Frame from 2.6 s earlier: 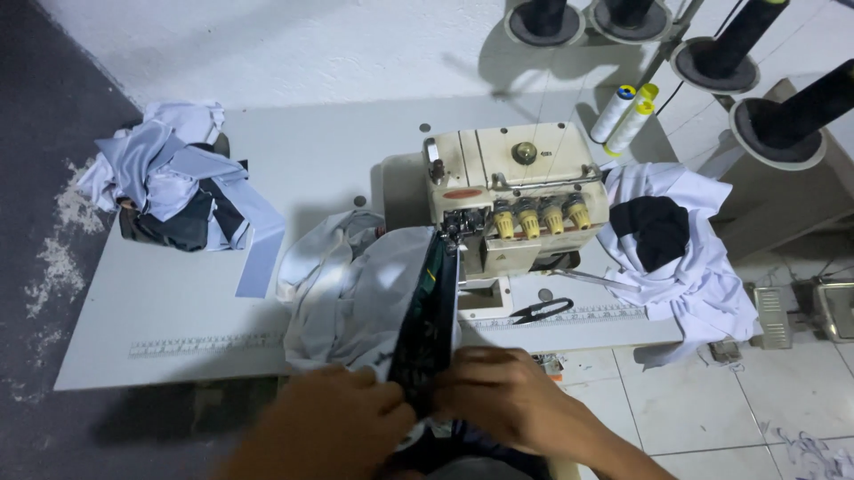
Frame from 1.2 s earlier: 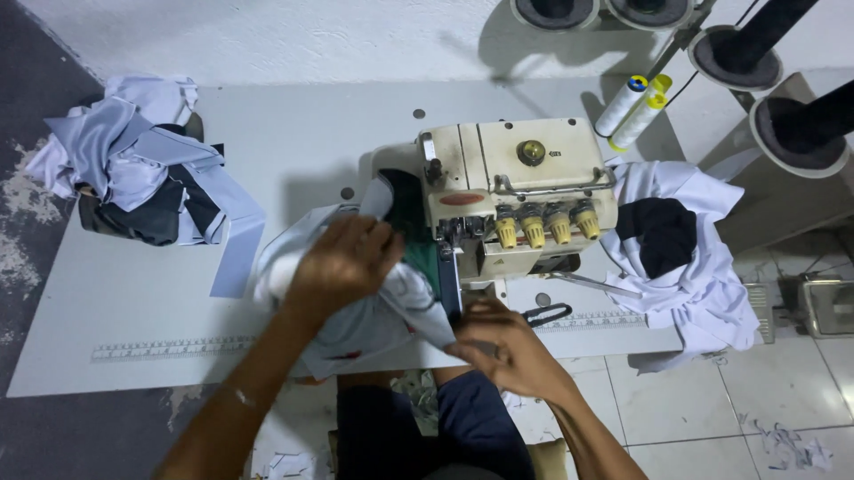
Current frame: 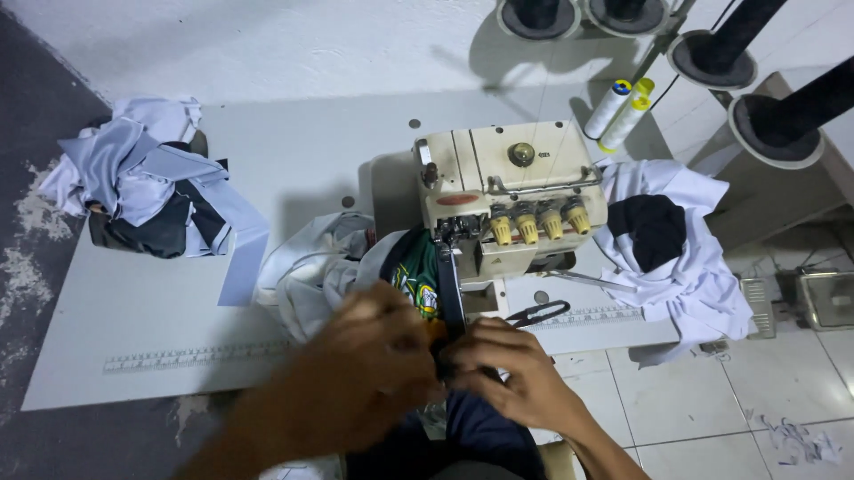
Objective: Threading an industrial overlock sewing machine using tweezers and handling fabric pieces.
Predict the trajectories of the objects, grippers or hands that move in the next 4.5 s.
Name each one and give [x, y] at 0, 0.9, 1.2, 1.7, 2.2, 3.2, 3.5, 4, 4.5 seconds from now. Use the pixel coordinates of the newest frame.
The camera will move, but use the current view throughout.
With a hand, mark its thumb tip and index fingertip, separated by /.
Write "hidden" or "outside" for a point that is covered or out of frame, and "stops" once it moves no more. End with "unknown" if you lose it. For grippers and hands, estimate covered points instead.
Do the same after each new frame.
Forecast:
light grey garment with green printed panel: [363, 280] [371, 288] [370, 273] [358, 273] [357, 277] [351, 274] [347, 269] [364, 269] [351, 258]
left hand: [443, 394]/[427, 381] [394, 329]/[396, 320] [388, 298]/[389, 282] [421, 335]/[449, 303] [412, 322]/[448, 301] [413, 311]/[433, 285] [415, 291]/[423, 270] [398, 291]/[400, 273] [408, 286]/[427, 275]
right hand: [449, 379]/[446, 366] [466, 388]/[464, 388] [457, 358]/[454, 362] [441, 374]/[450, 371] [445, 384]/[461, 391] [431, 357]/[444, 373] [430, 341]/[443, 347] [441, 373]/[458, 375] [441, 365]/[461, 372]

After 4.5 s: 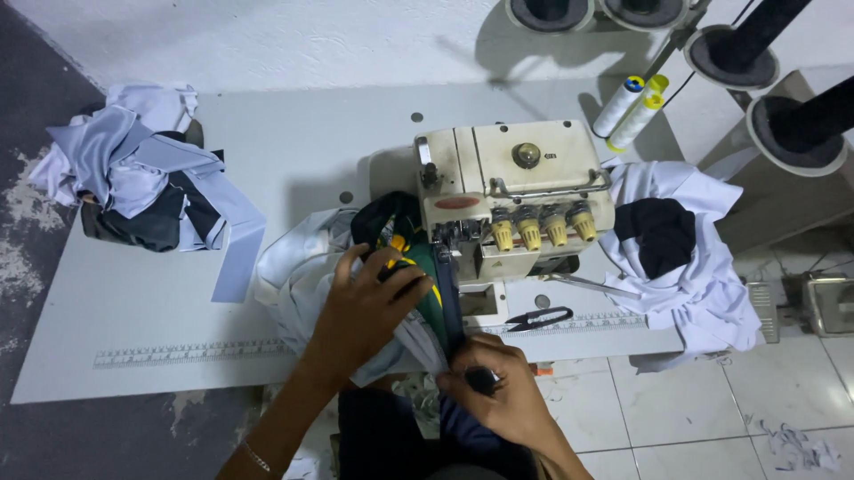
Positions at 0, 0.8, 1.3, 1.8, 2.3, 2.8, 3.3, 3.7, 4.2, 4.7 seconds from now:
light grey garment with green printed panel: [347, 260] [344, 271] [335, 263] [333, 285] [324, 314] [317, 316] [311, 321] [323, 342] outside outside
black thread snips: [539, 319] [539, 319] [539, 319] [537, 321] [476, 277] [456, 272] [499, 286] [528, 296] [542, 301] [550, 305]
long navy and pale blue fabric strip: [243, 243] [243, 243] [243, 243] [243, 243] [243, 243] [243, 243] [243, 243] [243, 243] [243, 243] [253, 170]
small black fabric piece with pale edges: [200, 212] [200, 212] [200, 212] [200, 212] [200, 212] [200, 212] [200, 212] [200, 212] [200, 212] [238, 234]
left hand: [406, 290]/[426, 279] [408, 338]/[445, 299] [387, 285]/[424, 259] [359, 268]/[364, 228] [428, 291]/[389, 228] [415, 313]/[391, 267] [426, 309]/[391, 276] [289, 407]/[301, 344] [213, 266]/[194, 270] [324, 190]/[289, 183]
right hand: [437, 375]/[458, 382] [431, 373]/[447, 376] [422, 331]/[432, 338] [533, 332]/[539, 308] [479, 299]/[481, 287] [438, 288]/[444, 283] [435, 279]/[442, 282] [528, 305]/[535, 291] [533, 309]/[537, 299] [539, 306]/[547, 290]

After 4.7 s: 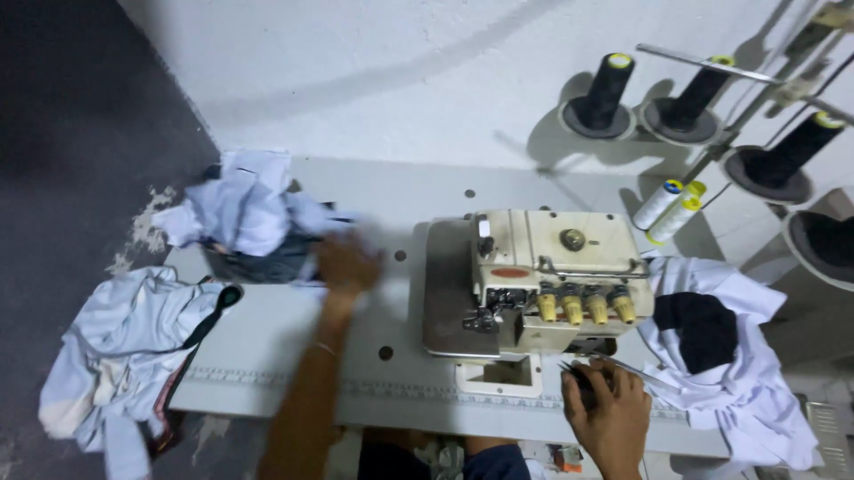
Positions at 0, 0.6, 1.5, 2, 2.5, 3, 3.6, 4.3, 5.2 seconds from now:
long navy and pale blue fabric strip: [327, 220] [399, 229] [397, 219] [397, 219] [397, 219] [390, 250] [424, 312] [481, 357] [489, 368]
small black fabric piece with pale edges: [310, 271] [374, 296] [374, 296] [374, 296] [355, 289] stops
wide pale blue fabric piece with dark reverse: [237, 207] [237, 207] [267, 130] [364, 277] [322, 308] [305, 303] stops
left hand: [381, 244]/[352, 234] [407, 211]/[396, 191] [249, 106]/[257, 120] [347, 266]/[355, 286] [313, 289]/[330, 270] [396, 286]/[396, 281] [454, 357]/[458, 362] [472, 336]/[476, 340] [464, 331]/[461, 341]
right hand: [568, 380]/[577, 366] [568, 375]/[577, 365] [558, 384]/[571, 369] [557, 380]/[570, 366] [558, 379]/[570, 369] [554, 381]/[567, 369] [443, 392]/[467, 344] [470, 381]/[472, 372] [477, 382]/[486, 378]

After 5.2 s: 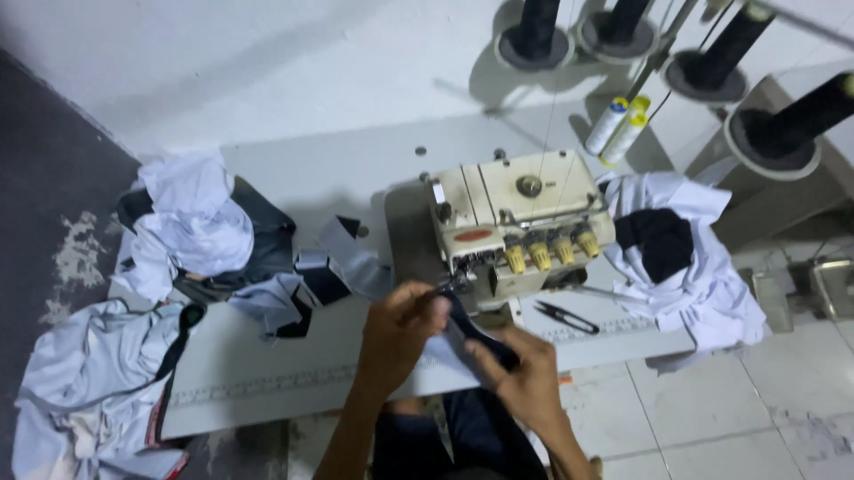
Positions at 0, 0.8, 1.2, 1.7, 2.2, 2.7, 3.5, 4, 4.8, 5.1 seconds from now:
long navy and pale blue fabric strip: [474, 336] [496, 414] [476, 450] [469, 407] [472, 402] [481, 410] [471, 410] [457, 396] [454, 399] [478, 379]
left hand: [442, 305]/[441, 314] [515, 337]/[506, 280] [492, 378]/[465, 305] [429, 275]/[418, 244] [457, 319]/[447, 338] [485, 330]/[473, 309] [338, 232]/[330, 240] [359, 290]/[372, 283] [470, 317]/[459, 290] [471, 332]/[455, 295]
right hand: [466, 348]/[474, 342] outside/[463, 470] outside/[472, 435] [452, 325]/[454, 321] [450, 353]/[450, 356] [480, 355]/[480, 347] [463, 354]/[473, 357] [459, 342]/[461, 329] [446, 373]/[454, 346] [486, 400]/[490, 377]

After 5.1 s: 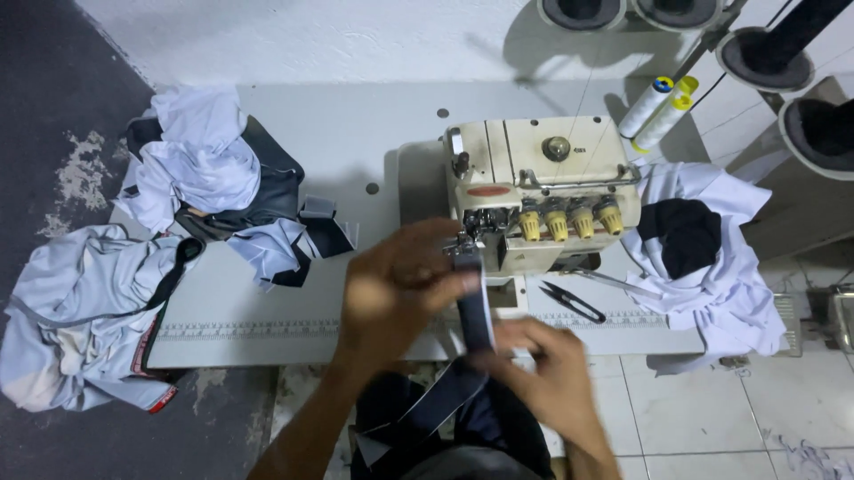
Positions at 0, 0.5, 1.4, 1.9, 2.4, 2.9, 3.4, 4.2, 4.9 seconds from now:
long navy and pale blue fabric strip: [475, 340] [452, 336] [452, 332] [462, 342] [466, 329] [470, 321] [470, 326] [469, 341] [473, 337]
left hand: [475, 287]/[462, 246] [452, 256]/[440, 229] [450, 256]/[445, 245] [486, 322]/[466, 276] [482, 307]/[465, 262] [479, 310]/[468, 262] [474, 297]/[458, 264] [464, 415]/[465, 401] [446, 414]/[456, 403]
right hand: [479, 368]/[487, 345] [451, 332]/[458, 322] [450, 338]/[454, 330] [459, 347]/[463, 339] [464, 330]/[467, 325] [464, 330]/[467, 324] [466, 335]/[467, 328] [459, 351]/[470, 332] [468, 392]/[471, 377]

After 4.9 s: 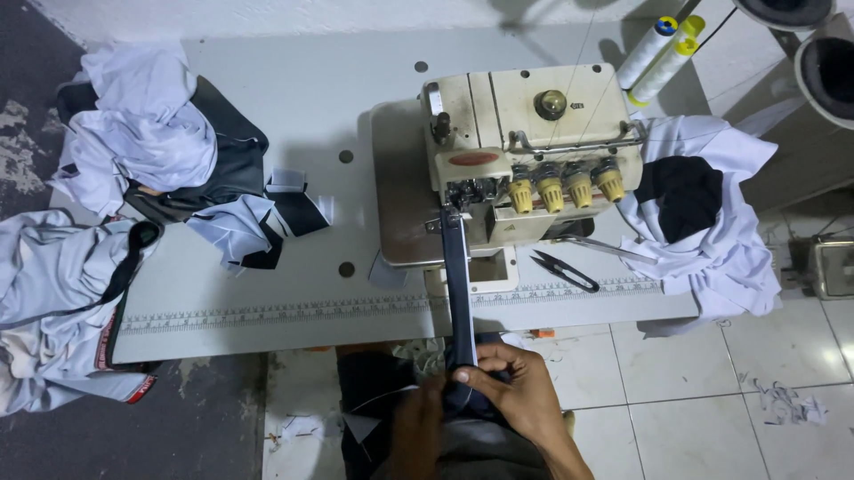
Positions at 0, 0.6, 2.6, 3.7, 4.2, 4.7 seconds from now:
long navy and pale blue fabric strip: [460, 313] [470, 313] [461, 314] [461, 310] [463, 279] [457, 300]
left hand: [435, 391]/[445, 379] [478, 266]/[483, 276] [457, 431]/[464, 432] [483, 281]/[482, 290] [477, 346]/[480, 325] [459, 420]/[462, 424]
right hand: [457, 374]/[460, 358] [469, 381]/[468, 373] [448, 373]/[452, 367] [447, 370]/[451, 361] [463, 327]/[462, 321] [443, 361]/[446, 347]

